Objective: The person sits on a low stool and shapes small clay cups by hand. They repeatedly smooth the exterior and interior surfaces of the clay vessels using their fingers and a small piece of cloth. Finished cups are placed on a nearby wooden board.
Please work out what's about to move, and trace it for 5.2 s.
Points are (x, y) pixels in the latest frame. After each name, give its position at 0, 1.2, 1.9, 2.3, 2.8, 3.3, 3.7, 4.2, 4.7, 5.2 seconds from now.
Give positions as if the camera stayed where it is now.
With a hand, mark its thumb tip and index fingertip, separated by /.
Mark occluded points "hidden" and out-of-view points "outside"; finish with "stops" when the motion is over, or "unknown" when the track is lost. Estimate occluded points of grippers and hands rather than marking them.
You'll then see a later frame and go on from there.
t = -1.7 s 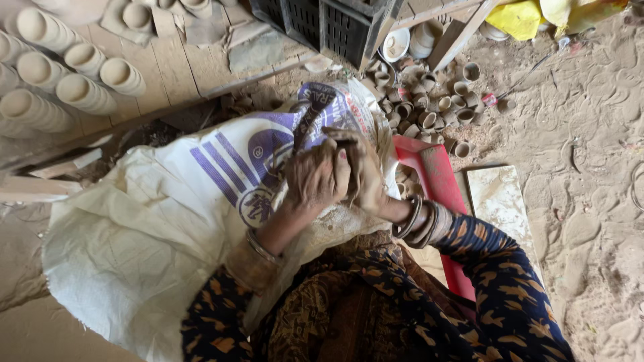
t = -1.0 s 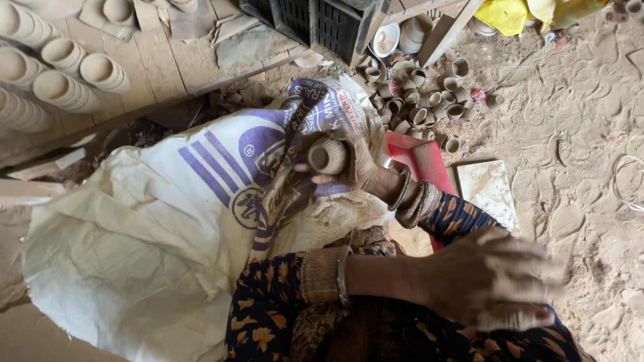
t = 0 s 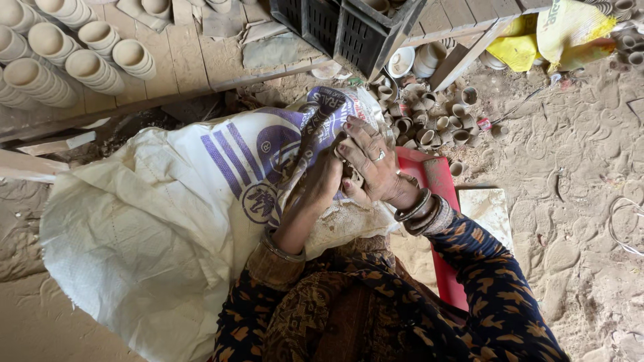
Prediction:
small ribbed clay cup: hidden (355, 174) (358, 174) (359, 171) (361, 168) (355, 164) (348, 160) (332, 147) (343, 141) (352, 131)
small brown smoothing cloth: (348, 166) (368, 174) (373, 174) (344, 163) (377, 169) (367, 168) (376, 140) (378, 128) (382, 129) (378, 142)
left hand: (345, 144)/(350, 144) (358, 168)/(348, 149) (361, 165)/(347, 155) (342, 151)/(348, 144) (359, 164)/(349, 144) (357, 157)/(351, 157) (328, 141)/(348, 141) (311, 132)/(349, 144) (321, 138)/(337, 122) (373, 148)/(348, 105)
right hand: (344, 177)/(341, 144) (357, 145)/(327, 146) (369, 148)/(344, 143) (342, 170)/(347, 134) (371, 153)/(352, 141) (382, 150)/(359, 132) (359, 106)/(333, 105) (396, 99)/(365, 103) (400, 101)/(371, 101) (379, 114)/(355, 108)

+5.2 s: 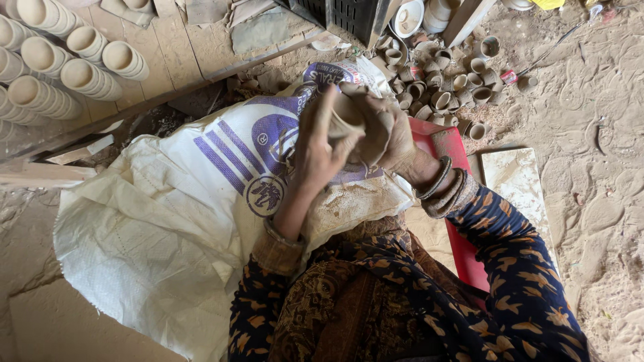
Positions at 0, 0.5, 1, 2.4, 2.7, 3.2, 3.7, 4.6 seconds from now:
small ribbed clay cup: (343, 121) (352, 130) (303, 110) (347, 132) (345, 123) (343, 120) (345, 123) (325, 123)
small brown smoothing cloth: (373, 129) (369, 116) (370, 118) (374, 123) (369, 126) (368, 131) (363, 122) (365, 133)
left hand: (368, 135)/(335, 93) (367, 131)/(338, 93) (278, 103)/(294, 88) (353, 160)/(333, 107) (357, 148)/(329, 101) (362, 134)/(329, 93) (360, 134)/(329, 93) (340, 139)/(305, 103)
right hand: (372, 98)/(346, 93) (375, 100)/(349, 101) (387, 97)/(364, 101) (382, 102)/(365, 103) (381, 110)/(365, 106) (386, 126)/(368, 104) (384, 116)/(363, 114) (379, 110)/(366, 107)

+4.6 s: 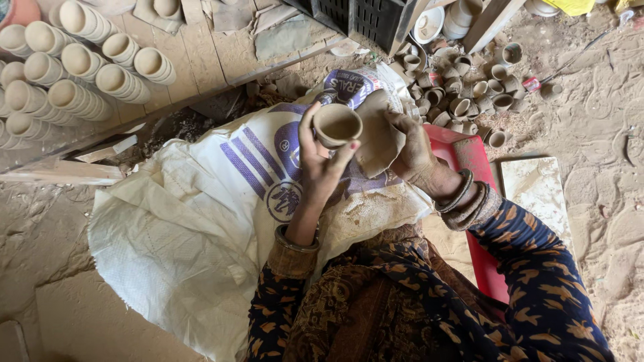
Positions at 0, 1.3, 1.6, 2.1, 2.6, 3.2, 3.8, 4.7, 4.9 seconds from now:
small ribbed clay cup: (337, 127) (353, 138) (362, 151) (334, 127) (335, 125) (330, 139) (341, 123) (347, 122) (373, 154)
small brown smoothing cloth: (377, 136) (374, 136) (375, 135) (375, 130) (376, 129) (374, 129) (372, 131) (376, 132) (366, 121)
left hand: (352, 142)/(318, 107) (373, 149)/(335, 106) (374, 159)/(349, 119) (307, 130)/(339, 124) (308, 131)/(339, 123) (305, 132)/(340, 127) (339, 139)/(340, 122) (372, 134)/(327, 98) (373, 143)/(334, 108)
right hand: (391, 113)/(378, 111) (379, 122)/(367, 119) (380, 121)/(370, 128) (388, 111)/(374, 108) (389, 111)/(374, 110) (387, 110)/(372, 109) (383, 111)/(370, 112) (379, 120)/(364, 118) (379, 116)/(359, 124)

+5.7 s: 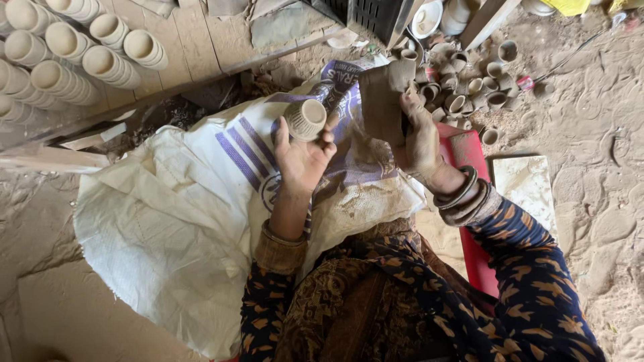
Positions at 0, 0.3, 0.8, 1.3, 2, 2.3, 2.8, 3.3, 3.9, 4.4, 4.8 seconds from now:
small ribbed clay cup: (306, 119) (325, 130) (332, 161) (362, 155) (330, 166) (335, 170) (352, 160) hidden hidden (349, 162) (342, 163)
small brown smoothing cloth: (384, 103) (382, 105) (343, 148) (378, 129) (339, 164) (340, 165) (361, 140) (344, 151) (339, 156) (352, 143) (345, 140)
left hand: (281, 126)/(318, 121) (296, 129)/(338, 127) (315, 141)/(345, 145) (363, 154)/(353, 133) (314, 136)/(344, 135) (324, 148)/(341, 151) (355, 157)/(341, 129) (337, 152)/(337, 147) (315, 146)/(338, 141) (352, 166)/(336, 136) (331, 164)/(337, 133)
right hand: (407, 102)/(388, 96) (397, 115)/(381, 91) (352, 172)/(337, 150) (364, 142)/(370, 124) (345, 170)/(329, 149) (332, 188)/(331, 157) (362, 139)/(358, 117) (355, 151)/(347, 119) (342, 159)/(344, 117) (357, 134)/(336, 142) (355, 153)/(342, 126)

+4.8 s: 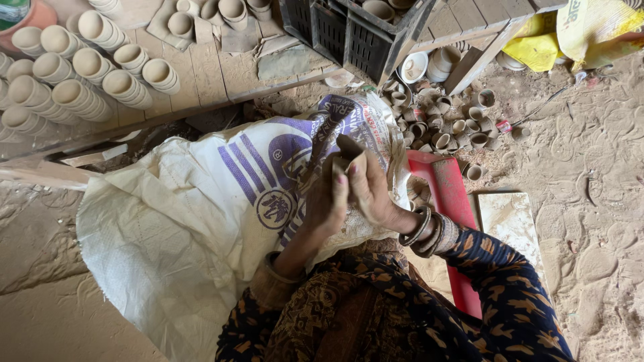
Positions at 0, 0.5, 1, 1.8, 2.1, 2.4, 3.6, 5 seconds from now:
small ribbed clay cup: (343, 178) (336, 178) (328, 179) (325, 138) (344, 145) (352, 155) (366, 154) (376, 169)
small brown smoothing cloth: (347, 156) (347, 159) (361, 167) (368, 132) (375, 145) (367, 138) hidden (367, 188)
left hand: (334, 175)/(340, 150) (352, 187)/(340, 161) (302, 169)/(330, 155) (335, 154)/(308, 102) (363, 165)/(326, 113) (368, 174)/(335, 118) (358, 180)/(358, 155) (369, 184)/(381, 179)
right hand: (356, 167)/(345, 144) (361, 163)/(340, 156) (380, 133)/(347, 146) (382, 122)/(398, 96) (371, 155)/(368, 127) (359, 191)/(353, 146) (379, 143)/(349, 137) (376, 163)/(375, 157)

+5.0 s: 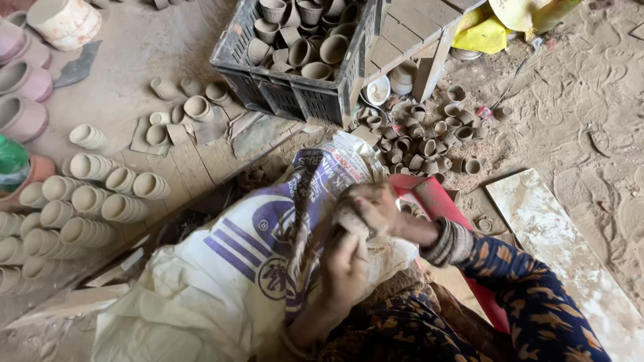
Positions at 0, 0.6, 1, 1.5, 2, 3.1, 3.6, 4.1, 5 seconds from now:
small ribbed clay cup: (355, 217) (353, 226) (354, 208) (351, 226) (352, 191) (352, 185) (363, 194) (353, 204) (360, 184)
small brown smoothing cloth: (352, 239) (357, 259) (337, 224) (355, 259) (332, 225) (335, 214) (299, 243) (350, 224) (285, 228)
left hand: (353, 235)/(363, 226) (361, 240)/(356, 222) (362, 235)/(367, 235) (366, 247)/(365, 238) (340, 239)/(341, 229) (339, 223)/(347, 214) (308, 244)/(309, 226) (368, 225)/(364, 215) (294, 230)/(301, 220)
right hand: (353, 213)/(351, 207) (349, 205)/(334, 205) (357, 215)/(349, 198) (346, 211)/(330, 210) (353, 201)/(349, 179) (356, 172)/(341, 168) (362, 165)/(346, 183) (351, 186)/(339, 195) (368, 162)/(348, 171)

